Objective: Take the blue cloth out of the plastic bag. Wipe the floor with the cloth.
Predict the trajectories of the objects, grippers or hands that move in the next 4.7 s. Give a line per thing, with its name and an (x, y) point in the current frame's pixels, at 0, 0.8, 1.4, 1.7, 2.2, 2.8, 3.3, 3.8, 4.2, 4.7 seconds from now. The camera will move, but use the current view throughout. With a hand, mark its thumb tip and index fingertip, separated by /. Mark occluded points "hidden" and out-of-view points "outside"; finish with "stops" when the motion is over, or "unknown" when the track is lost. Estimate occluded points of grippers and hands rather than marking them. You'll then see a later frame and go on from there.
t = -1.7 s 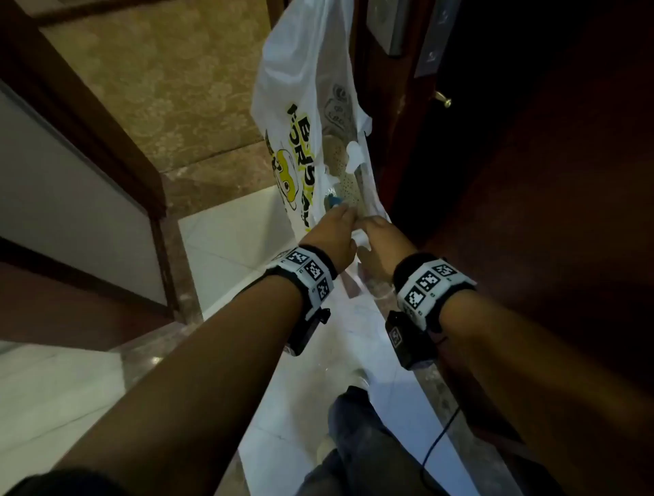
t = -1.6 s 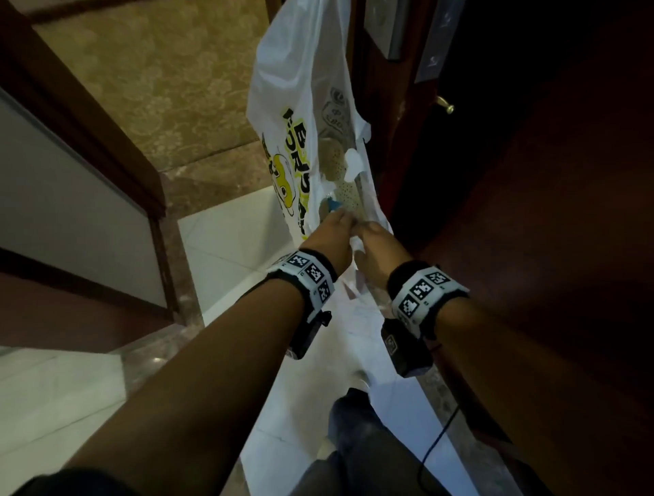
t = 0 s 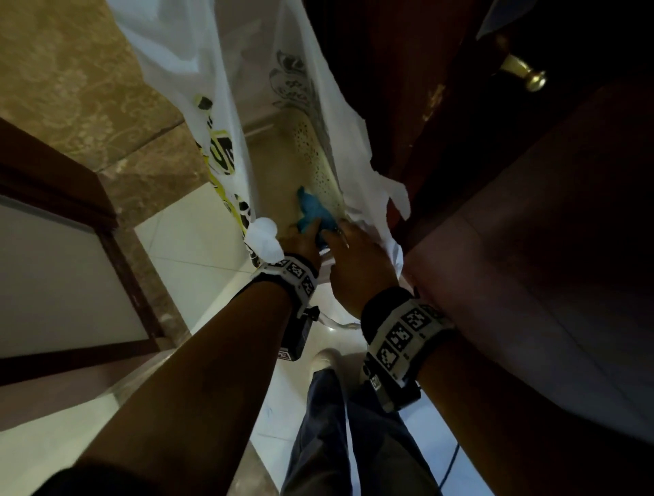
blue cloth: (315, 213) (307, 245) (352, 289) (406, 343) outside outside hidden outside outside outside
white printed plastic bag: (276, 133) (272, 142) (286, 166) stops
left hand: (320, 244)/(315, 218) (310, 255)/(302, 253) (345, 292)/(350, 292) (407, 368)/(395, 337) outside outside unknown
right hand: (338, 263)/(323, 228) (322, 250)/(317, 241) (364, 286)/(356, 272) (441, 340)/(424, 318) outside outside unknown

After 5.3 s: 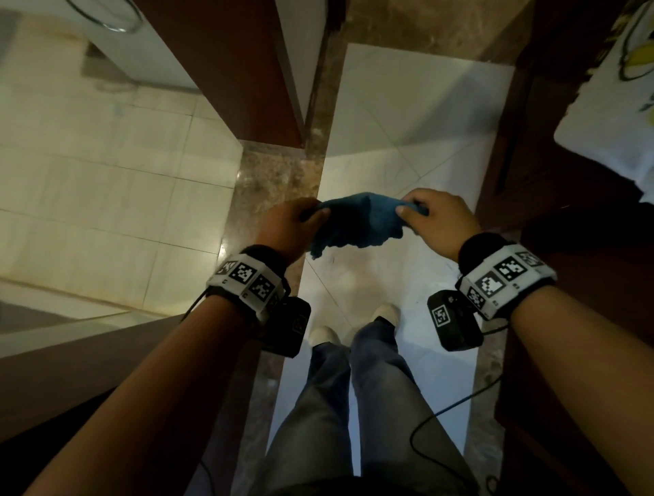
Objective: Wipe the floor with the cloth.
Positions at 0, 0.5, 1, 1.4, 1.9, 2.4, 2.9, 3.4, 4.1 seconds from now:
blue cloth: (361, 220) (388, 169) (363, 156) (347, 158) (336, 174) (335, 186) (335, 176) (333, 177) (331, 169)
left hand: (326, 205)/(328, 212) (373, 205)/(390, 171) (346, 170)/(350, 147) (334, 166)/(338, 140) (327, 170)/(329, 164) (331, 183)/(332, 178) (320, 194)/(316, 179) (328, 204)/(317, 178) (328, 204)/(318, 177)
right hand: (400, 207)/(402, 216) (386, 194)/(391, 168) (374, 146)/(368, 123) (355, 170)/(349, 144) (342, 177)/(341, 170) (339, 185)/(337, 182) (343, 182)/(341, 176) (334, 183)/(331, 173) (326, 176)/(328, 170)

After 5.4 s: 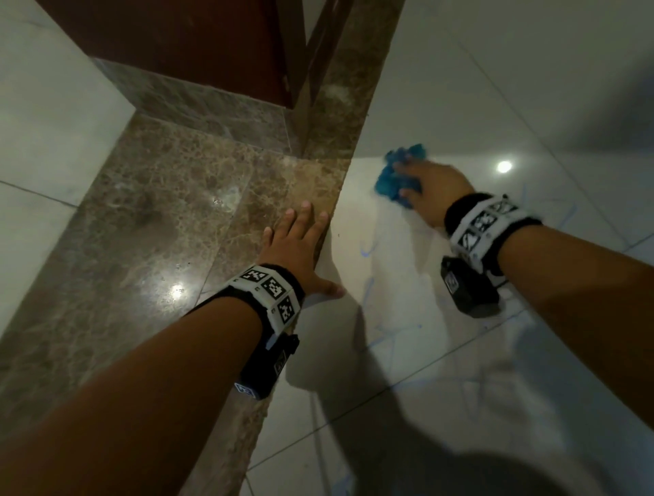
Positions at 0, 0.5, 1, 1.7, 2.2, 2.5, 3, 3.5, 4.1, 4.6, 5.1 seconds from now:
blue cloth: (399, 176) (403, 181) (359, 213) (380, 204) (407, 260) (413, 219) (412, 219) (411, 218) (423, 206) (452, 195) (406, 240)
left hand: (342, 290)/(324, 208) (341, 290)/(323, 208) (342, 289)/(324, 207) (342, 289)/(323, 207) (345, 291)/(325, 206) (387, 278)/(370, 194) (401, 291)/(376, 204) (396, 288)/(379, 193) stops
right hand: (400, 192)/(397, 164) (401, 194)/(403, 166) (359, 228)/(356, 202) (380, 215)/(376, 189) (413, 265)/(404, 238) (416, 236)/(407, 210) (406, 236)/(402, 201) (416, 235)/(407, 198) (431, 222)/(420, 191) (449, 205)/(444, 180) (410, 248)/(393, 224)

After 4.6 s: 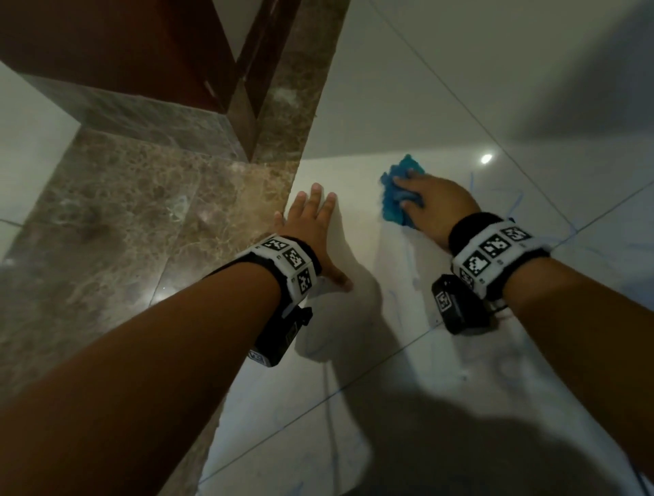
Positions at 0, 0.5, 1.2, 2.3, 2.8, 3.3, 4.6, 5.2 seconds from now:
blue cloth: (401, 190) (355, 238) (371, 225) (385, 227) (380, 237) (419, 202) (419, 235) (414, 223)
left hand: (347, 287)/(330, 191) (350, 286)/(330, 192) (347, 287)/(330, 191) (347, 288)/(330, 192) (346, 287)/(330, 193) (347, 289)/(331, 193) (397, 284)/(391, 186) (391, 286)/(392, 187)
right hand: (398, 200)/(393, 176) (358, 246)/(342, 223) (374, 245)/(359, 215) (391, 240)/(373, 216) (393, 249)/(372, 225) (422, 217)/(409, 193) (435, 246)/(413, 224) (429, 226)/(407, 208)

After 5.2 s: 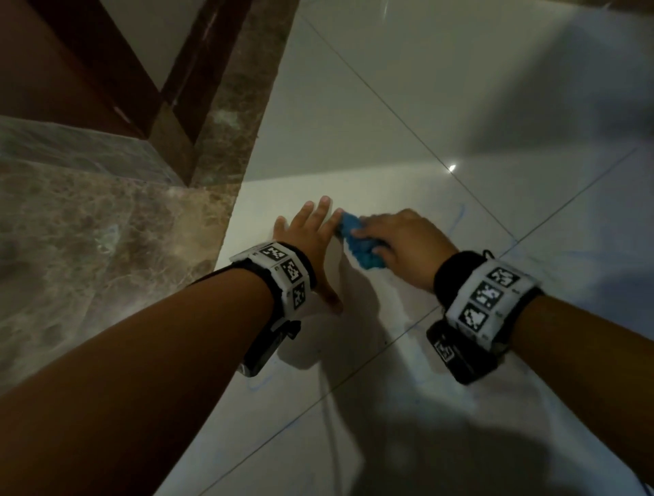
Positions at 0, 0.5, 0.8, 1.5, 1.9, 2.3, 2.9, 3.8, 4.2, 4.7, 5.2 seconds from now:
blue cloth: (361, 241) (394, 227) (362, 269) (395, 271) (435, 232) (429, 234) (432, 242) (416, 256) (431, 249) (498, 224) (529, 206)
left hand: (340, 309)/(337, 206) (339, 310)/(337, 208) (338, 310)/(337, 207) (362, 289)/(348, 212) (402, 303)/(380, 217) (396, 324)/(389, 228) (395, 326)/(390, 226) (395, 326)/(389, 227) (395, 327)/(389, 227) (402, 324)/(393, 225) (432, 329)/(429, 229)
right hand: (375, 244)/(353, 226) (403, 237)/(385, 214) (380, 273)/(356, 253) (411, 279)/(391, 256) (452, 236)/(432, 214) (443, 253)/(424, 230) (436, 255)/(423, 236) (433, 273)/(411, 253) (447, 265)/(422, 246) (498, 242)/(489, 220) (530, 221)/(522, 202)

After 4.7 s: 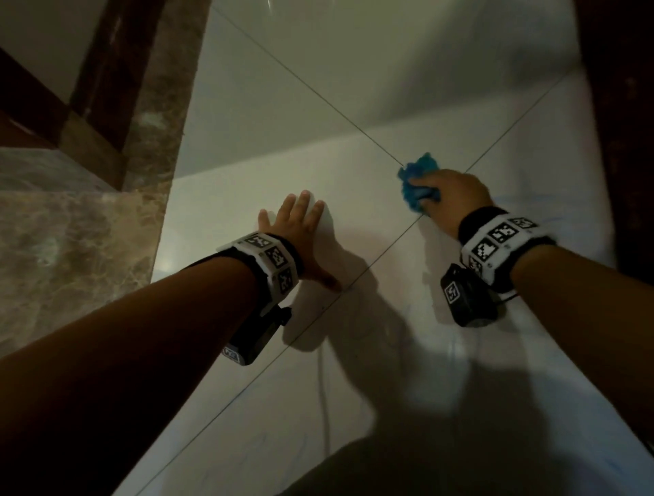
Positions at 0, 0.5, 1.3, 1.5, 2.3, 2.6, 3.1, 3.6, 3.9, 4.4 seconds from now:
blue cloth: (418, 182) (448, 162) (429, 187) (395, 216) (423, 233) (460, 213) (428, 230) (416, 252) (458, 243) (431, 233)
left hand: (338, 288)/(322, 198) (367, 289)/(357, 197) (367, 287)/(356, 196) (367, 287)/(356, 196) (366, 288)/(356, 197) (366, 290)/(355, 198) (366, 288)/(355, 197) (368, 288)/(356, 197) (402, 274)/(385, 188) (413, 287)/(402, 195)
right hand: (420, 199)/(411, 179) (449, 175)/(443, 159) (433, 199)/(422, 180) (405, 235)/(387, 216) (434, 250)/(413, 233) (465, 226)/(453, 205) (436, 248)/(417, 228) (423, 280)/(406, 254) (462, 267)/(447, 242) (438, 249)/(423, 229)

